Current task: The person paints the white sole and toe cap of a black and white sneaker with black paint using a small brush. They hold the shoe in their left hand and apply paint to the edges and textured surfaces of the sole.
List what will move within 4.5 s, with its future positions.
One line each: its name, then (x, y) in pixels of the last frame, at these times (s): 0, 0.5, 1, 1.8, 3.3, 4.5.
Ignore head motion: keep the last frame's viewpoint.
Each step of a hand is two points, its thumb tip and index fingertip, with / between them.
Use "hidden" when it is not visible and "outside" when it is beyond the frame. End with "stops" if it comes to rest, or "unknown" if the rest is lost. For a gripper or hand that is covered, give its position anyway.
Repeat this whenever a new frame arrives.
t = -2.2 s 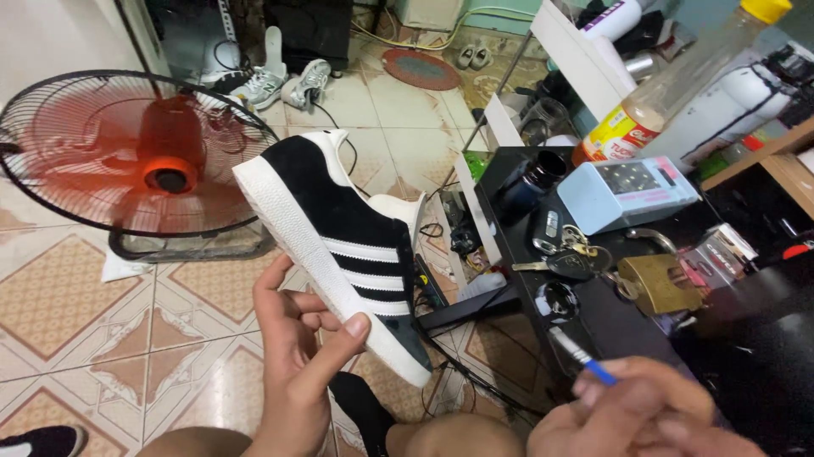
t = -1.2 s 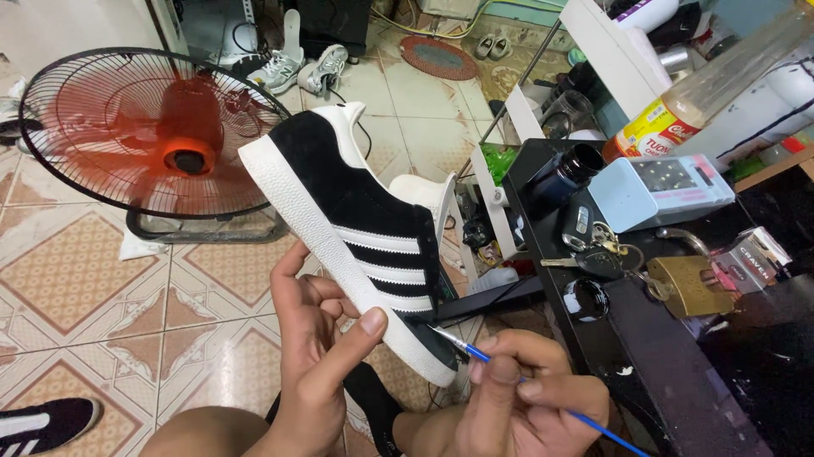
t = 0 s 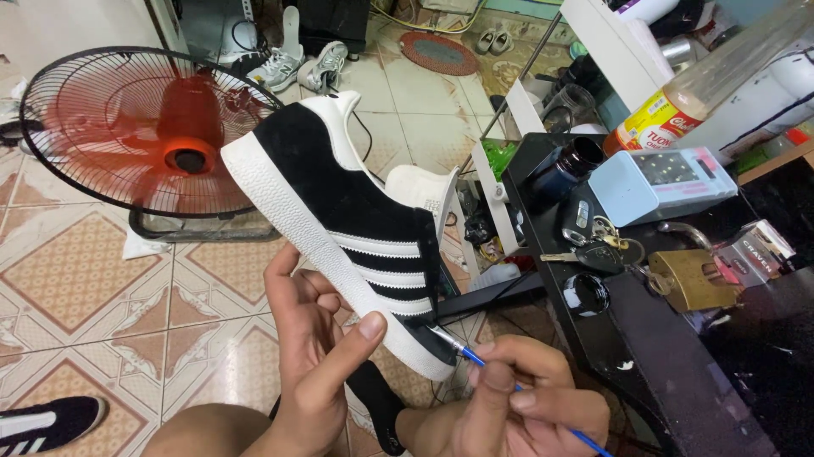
black sneaker with white stripes: (348, 239) (346, 237) (346, 241) (342, 242) (362, 243) (367, 238)
small blue paintbrush: (516, 387) (521, 390) (510, 391) (517, 390) (729, 399) (520, 372)
left hand: (371, 321)/(304, 234) (368, 322)/(303, 234) (369, 324)/(303, 239) (365, 326)/(302, 240) (383, 321)/(318, 238) (392, 312)/(309, 238)
right hand: (504, 350)/(531, 387) (520, 353)/(531, 397) (501, 362)/(527, 393) (497, 356)/(529, 387) (697, 342)/(734, 385) (501, 340)/(532, 369)

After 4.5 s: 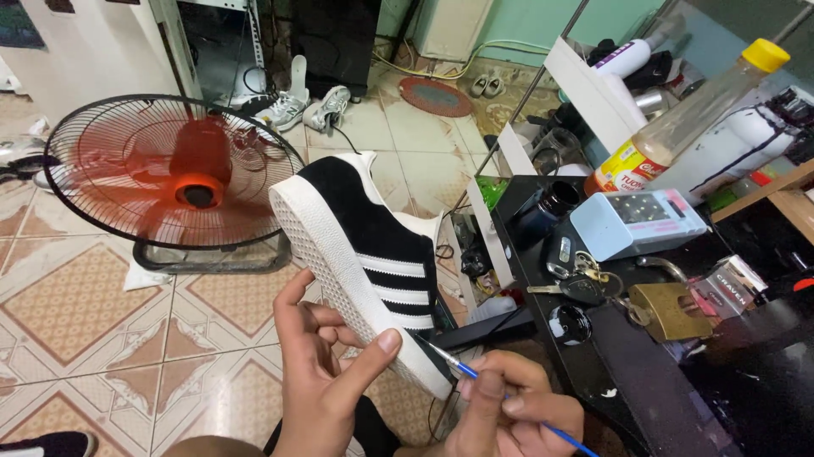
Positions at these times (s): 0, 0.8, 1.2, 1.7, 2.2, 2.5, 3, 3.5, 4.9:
small blue paintbrush: (509, 396) (504, 397) (510, 397) (675, 431) (701, 408) (705, 414) (557, 408) (518, 406) (520, 411)
right hand: (490, 365)/(520, 393) (481, 359)/(510, 390) (485, 359)/(511, 392) (671, 401)/(662, 423) (641, 347)/(666, 383) (649, 352)/(689, 386) (600, 409)/(603, 426) (501, 374)/(527, 403) (498, 373)/(525, 408)

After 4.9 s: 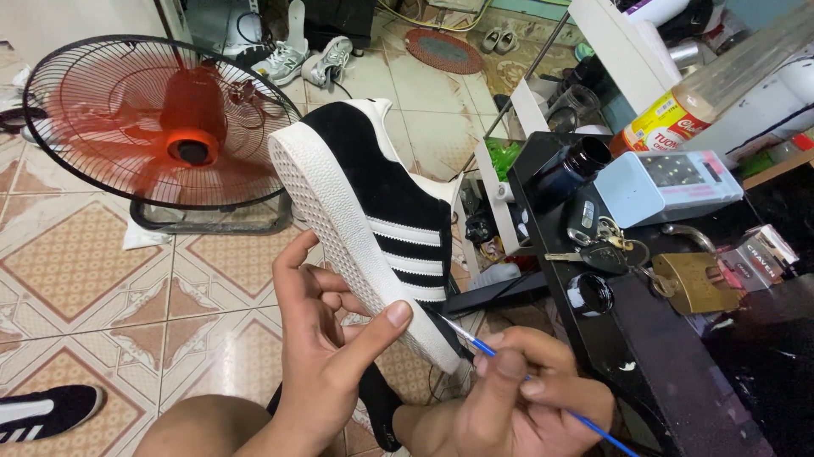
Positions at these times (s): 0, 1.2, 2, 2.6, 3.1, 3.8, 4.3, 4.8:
small blue paintbrush: (533, 381) (525, 382) (517, 380) (515, 379) (524, 381) (734, 390) (748, 375) (721, 381)
left hand: (398, 309)/(318, 236) (400, 314)/(317, 236) (403, 315)/(311, 234) (401, 315)/(309, 232) (392, 308)/(310, 231) (363, 281)/(337, 225) (377, 299)/(338, 225) (381, 295)/(323, 225)
right hand: (511, 342)/(538, 377) (494, 338)/(527, 374) (488, 342)/(525, 370) (481, 343)/(522, 371) (490, 344)/(528, 375) (728, 369)/(718, 385) (681, 317)/(726, 342) (712, 370)/(716, 398)

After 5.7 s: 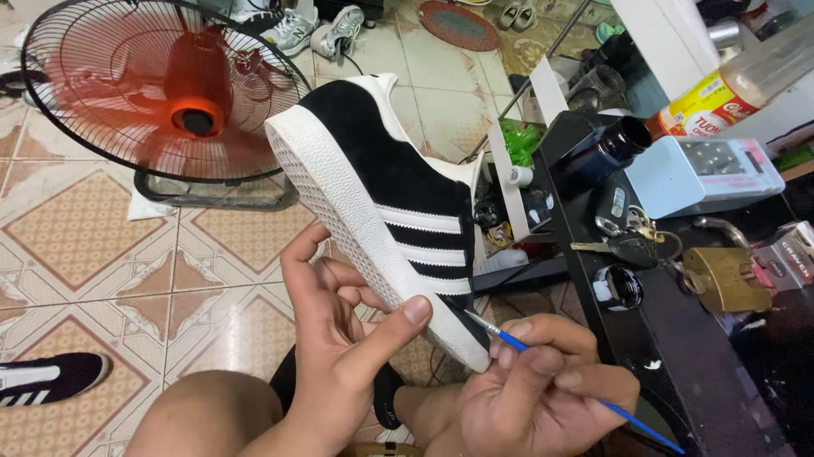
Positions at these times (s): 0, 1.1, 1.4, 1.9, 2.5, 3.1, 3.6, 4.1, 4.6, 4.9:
black sneaker with white stripes: (384, 216) (382, 214) (382, 214) (381, 210) (382, 203) (362, 197) (385, 249) (389, 246) (373, 244) (359, 243)
small blue paintbrush: (565, 374) (563, 373) (564, 378) (560, 381) (545, 379) (593, 391) (789, 403) (771, 382) (525, 395) (455, 382)
left hand: (416, 306)/(335, 225) (415, 305)/(331, 225) (416, 305)/(331, 223) (414, 306)/(325, 224) (418, 310)/(321, 220) (390, 289)/(310, 205) (345, 268)/(378, 233) (341, 271)/(370, 235) (328, 274)/(360, 216) (318, 286)/(343, 212)
right hand: (551, 349)/(567, 363) (544, 341)/(560, 364) (543, 343)/(568, 363) (538, 342)/(565, 365) (529, 350)/(565, 376) (582, 351)/(606, 381) (731, 334)/(774, 372) (729, 326)/(758, 355) (520, 390)/(525, 396) (461, 400)/(514, 405)

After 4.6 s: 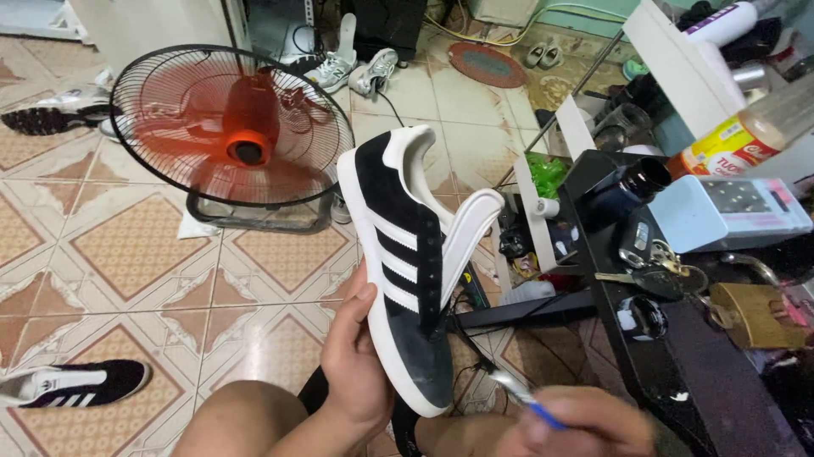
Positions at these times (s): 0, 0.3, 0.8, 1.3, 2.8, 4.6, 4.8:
black sneaker with white stripes: (404, 264) (392, 262) (390, 262) (390, 260) (381, 257) (385, 266) (389, 261)
small blue paintbrush: (547, 415) (479, 398) (474, 400) (475, 402) (471, 400) hidden (501, 405)
left hand: (364, 289)/(393, 238) (356, 298)/(378, 234) (355, 302)/(377, 230) (357, 303)/(380, 233) (357, 312)/(373, 237) (356, 303)/(376, 242) (357, 301)/(376, 240)
right hand: (543, 409)/(548, 417) (485, 415)/(536, 423) (475, 392)/(515, 414) (463, 415)/(509, 419) (485, 397)/(510, 418) unknown

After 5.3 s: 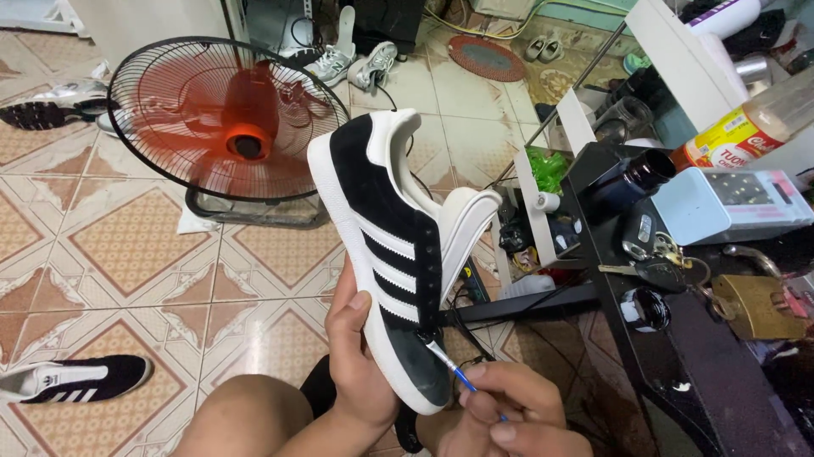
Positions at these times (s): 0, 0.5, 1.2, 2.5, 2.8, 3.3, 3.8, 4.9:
black sneaker with white stripes: (389, 256) (389, 258) (389, 257) (412, 276) (436, 289) (442, 282) (440, 273) (441, 282)
small blue paintbrush: (478, 394) (477, 395) (471, 395) outside outside (813, 423) (579, 392) (552, 389)
left hand: (358, 294)/(380, 231) (358, 296)/(380, 235) (358, 300)/(378, 234) (383, 303)/(384, 236) (396, 304)/(399, 244) (396, 301)/(401, 238) (402, 295)/(400, 233) (412, 305)/(413, 237)
right hand: (476, 393)/(517, 408) (473, 391)/(514, 409) (472, 394)/(508, 409) (813, 397)/outside (736, 349)/(790, 388) (768, 375)/(796, 412) (563, 382)/(587, 393) (510, 359)/(542, 382)

